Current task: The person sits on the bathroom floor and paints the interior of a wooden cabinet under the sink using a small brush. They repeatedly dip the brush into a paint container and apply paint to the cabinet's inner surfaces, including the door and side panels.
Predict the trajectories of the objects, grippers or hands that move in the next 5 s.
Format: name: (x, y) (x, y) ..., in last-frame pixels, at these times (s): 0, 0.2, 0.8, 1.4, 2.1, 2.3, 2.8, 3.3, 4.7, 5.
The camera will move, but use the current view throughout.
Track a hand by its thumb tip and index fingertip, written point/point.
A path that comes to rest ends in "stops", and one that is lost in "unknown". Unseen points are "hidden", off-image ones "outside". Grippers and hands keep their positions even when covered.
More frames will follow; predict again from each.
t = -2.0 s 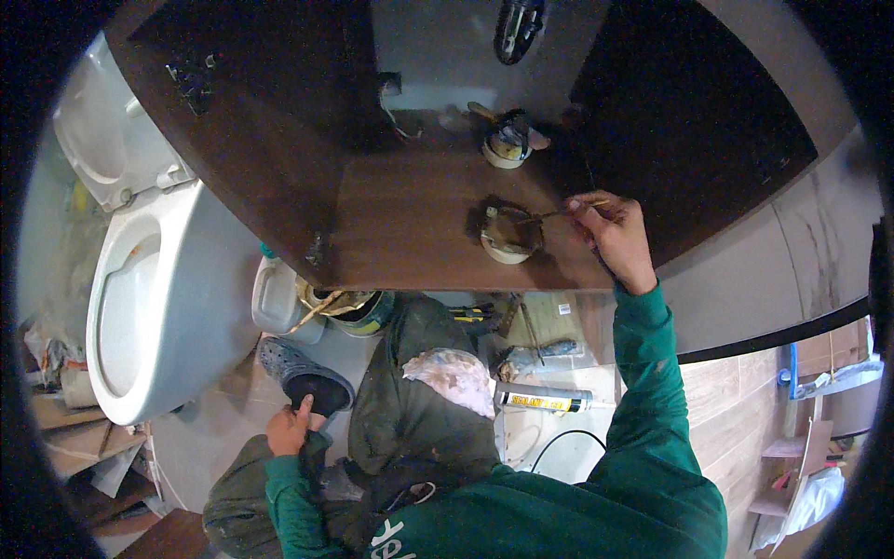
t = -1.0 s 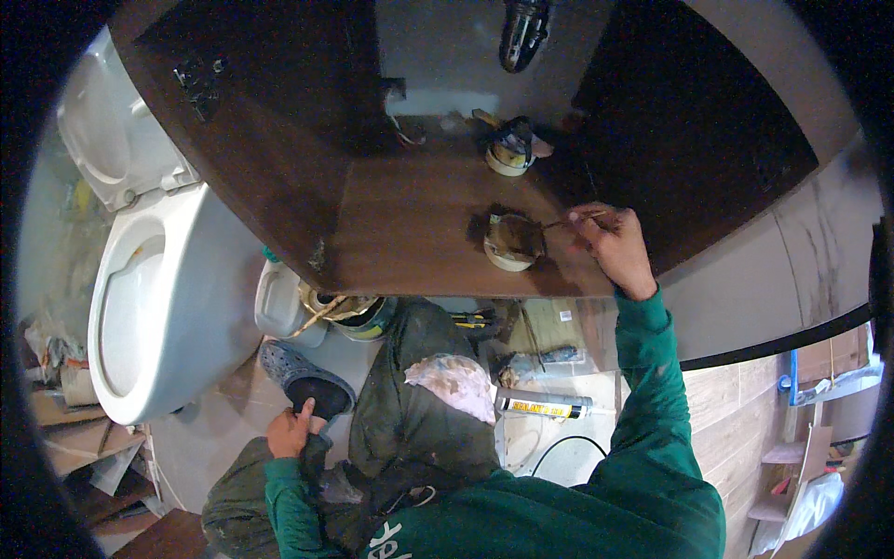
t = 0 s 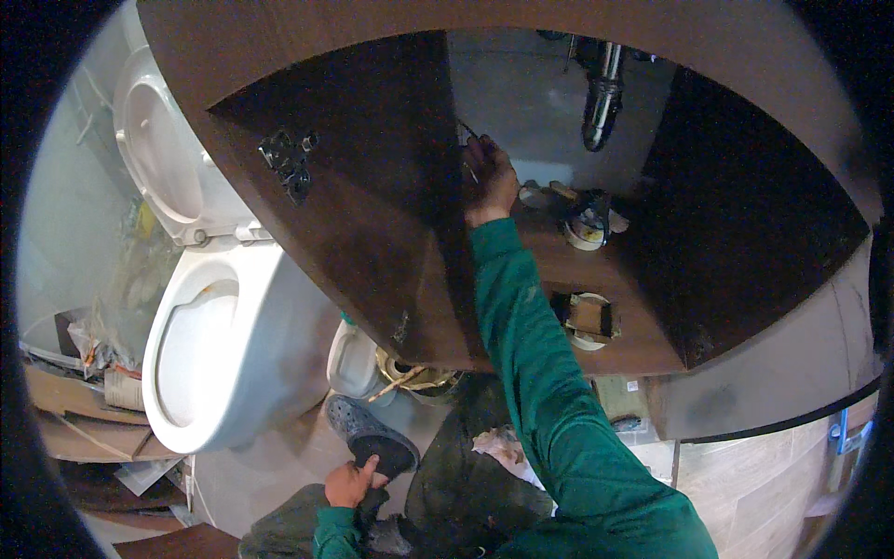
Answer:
thin wooden-handled paintbrush: (472, 134) (472, 124) (467, 119) (467, 121) (466, 126) (467, 134) (470, 153) (475, 166) (466, 115) (465, 118)
right hand: (488, 149)/(480, 138) (472, 139)/(478, 128) (469, 127)/(470, 115) (472, 126)/(471, 118) (466, 131)/(469, 122) (478, 136)/(474, 133) (473, 154)/(470, 146) (480, 165)/(476, 157) (465, 126)/(467, 118) (470, 120)/(468, 113)

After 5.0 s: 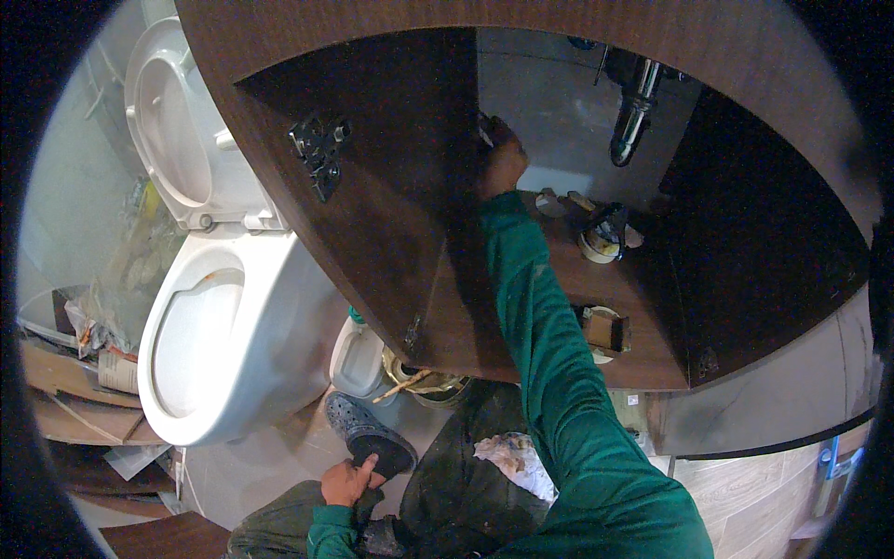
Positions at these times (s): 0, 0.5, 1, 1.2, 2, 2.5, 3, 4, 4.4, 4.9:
thin wooden-handled paintbrush: (487, 120) (491, 164) (567, 238) (647, 289) (657, 332) (657, 331) (669, 343) (643, 305) (496, 75) (489, 21)
left hand: (374, 463)/(355, 474) (375, 463)/(353, 473) (373, 467)/(355, 468) (371, 476)/(368, 471) (344, 465)/(335, 449) (332, 474)/(314, 451) (346, 499)/(357, 459) (332, 490)/(330, 477) (331, 492)/(343, 478) (333, 496)/(356, 475)
right hand: (492, 122)/(490, 115) (496, 167)/(487, 162) (579, 241)/(566, 228) (671, 299)/(662, 286) (674, 328)/(666, 330) (662, 327)/(657, 329) (689, 341)/(678, 338) (682, 318)/(659, 302) (512, 94)/(500, 80) (507, 39)/(496, 23)

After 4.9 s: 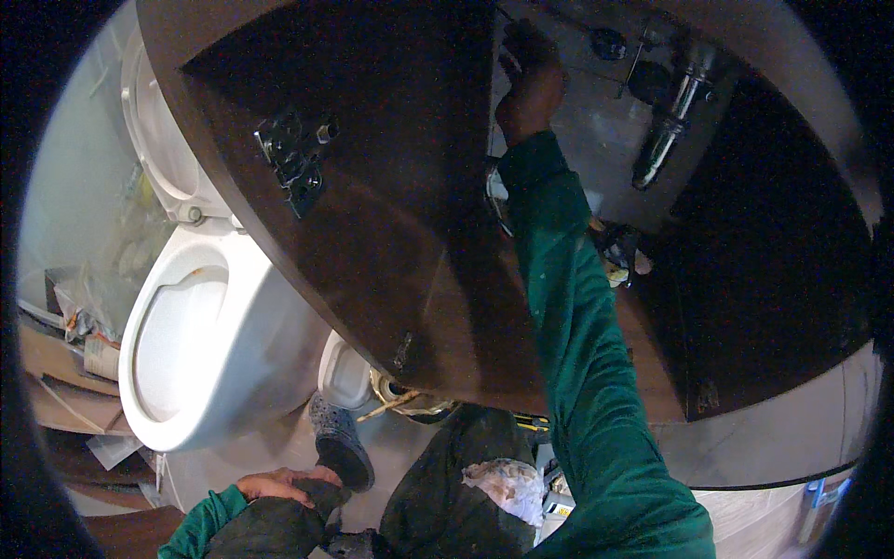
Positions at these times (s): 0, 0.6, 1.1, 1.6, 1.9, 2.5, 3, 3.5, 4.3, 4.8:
thin wooden-handled paintbrush: (513, 21) hidden hidden hidden hidden (508, 7) (507, 36) (507, 16) (507, 55) (509, 55)
left hand: (313, 509)/(337, 488) (314, 506)/(332, 488) (313, 506)/(325, 493) (312, 505)/(320, 495) stops
right hand: (530, 42)/(520, 24) (508, 10)/outside (514, 3)/outside (519, 5)/outside (520, 6)/outside (520, 21)/(510, 12) (522, 42)/(508, 33) (519, 22)/(506, 12) (515, 61)/(505, 52) (528, 64)/(516, 53)

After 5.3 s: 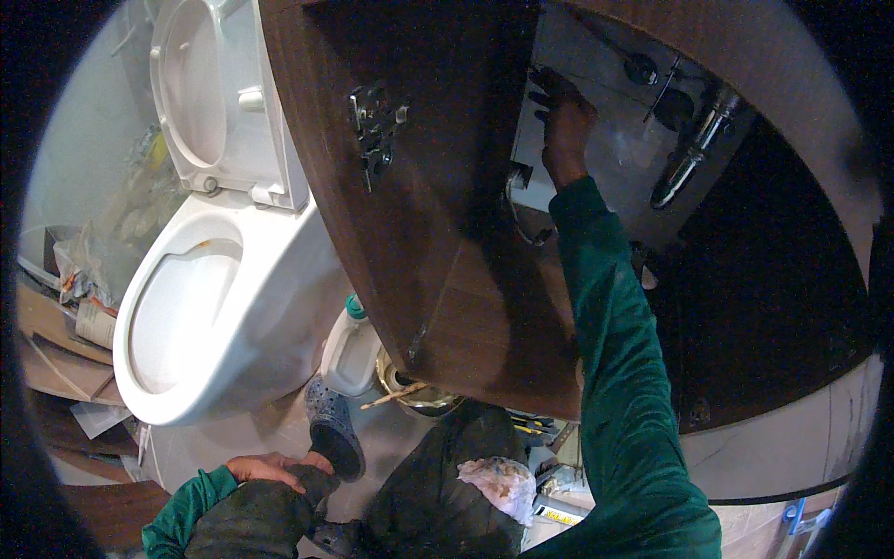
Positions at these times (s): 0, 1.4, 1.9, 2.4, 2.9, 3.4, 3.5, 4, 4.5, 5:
thin wooden-handled paintbrush: (542, 71) (536, 84) (537, 106) (537, 119) (667, 347) (671, 378) (665, 376) (652, 372) (648, 373) (644, 360)
left hand: (302, 490)/(308, 482) (300, 489)/(306, 484) (306, 491)/(308, 485) (301, 488)/(301, 481) (304, 484)/(309, 463) stops
right hand: (550, 76)/(541, 66) (541, 96)/(532, 84) (549, 117)/(542, 106) (554, 131)/(538, 120) (681, 354)/(669, 338) (680, 379)/(672, 376) (674, 376)/(666, 374) (658, 372)/(651, 370) (657, 371)/(653, 369) (652, 360)/(649, 355)

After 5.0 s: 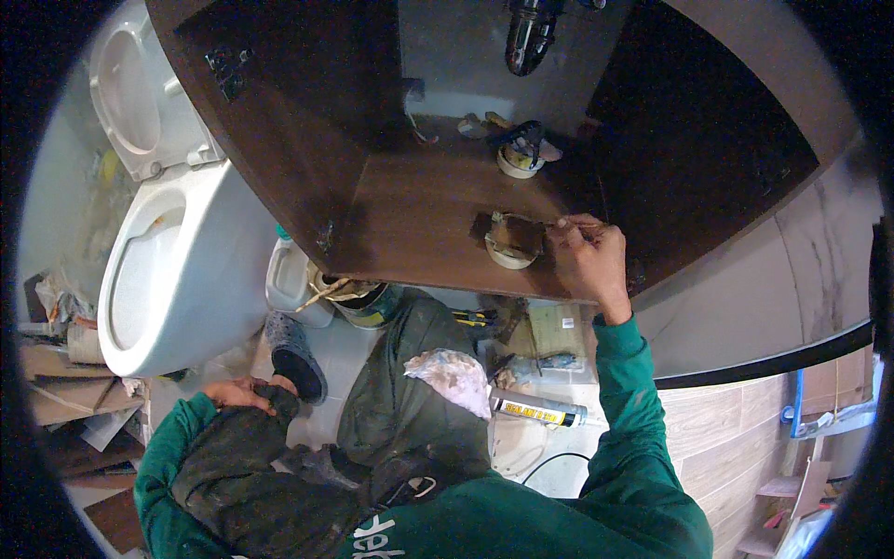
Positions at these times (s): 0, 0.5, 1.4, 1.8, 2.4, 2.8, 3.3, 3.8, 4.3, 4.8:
thin wooden-handled paintbrush: (555, 224) (548, 222) (587, 234) (578, 242) (508, 159) (419, 48) (409, 25) (410, 22) (409, 29) (411, 18)
right hand: (561, 221)/(561, 220) (561, 223)/(557, 224) (601, 234)/(593, 231) (598, 241)/(588, 233) (541, 171)/(525, 158) (427, 59)/(420, 51) (411, 33)/(413, 24) (410, 31)/(409, 21) (412, 34)/(409, 31) (413, 27)/(411, 19)

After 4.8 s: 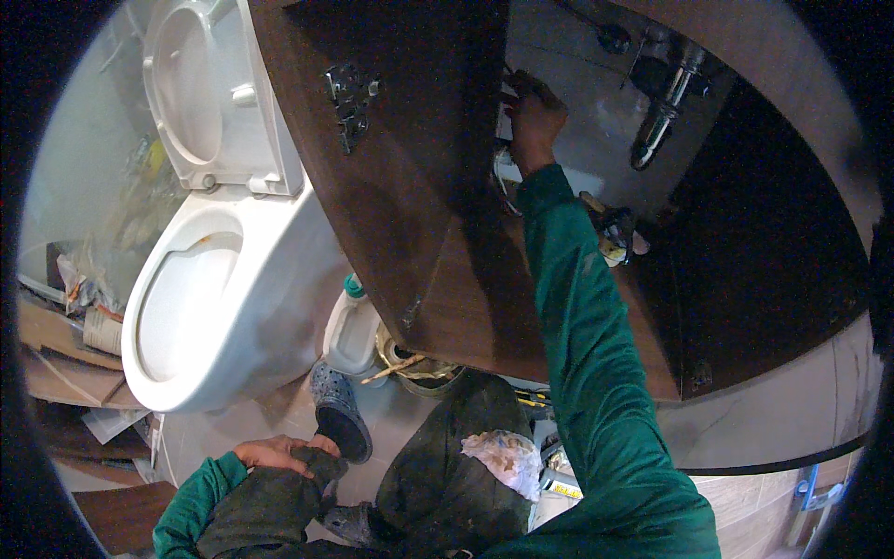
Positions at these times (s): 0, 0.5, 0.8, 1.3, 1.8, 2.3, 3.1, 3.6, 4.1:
thin wooden-handled paintbrush: (514, 74) (508, 110) (516, 82) (533, 165) (628, 324) (686, 488) (632, 529) (678, 352) (642, 334)
left hand: (310, 477)/(319, 461) (311, 477)/(319, 461) (310, 477)/(320, 462) (317, 480)/(333, 456) (309, 463)/(324, 443) (324, 441)/(325, 418) (329, 476)/(347, 437) (319, 466)/(336, 443) (313, 467)/(330, 445)
right hand: (516, 85)/(514, 75) (510, 116)/(505, 109) (525, 96)/(517, 86) (541, 181)/(534, 168) (661, 357)/(651, 338) (705, 549)/(748, 535) unknown

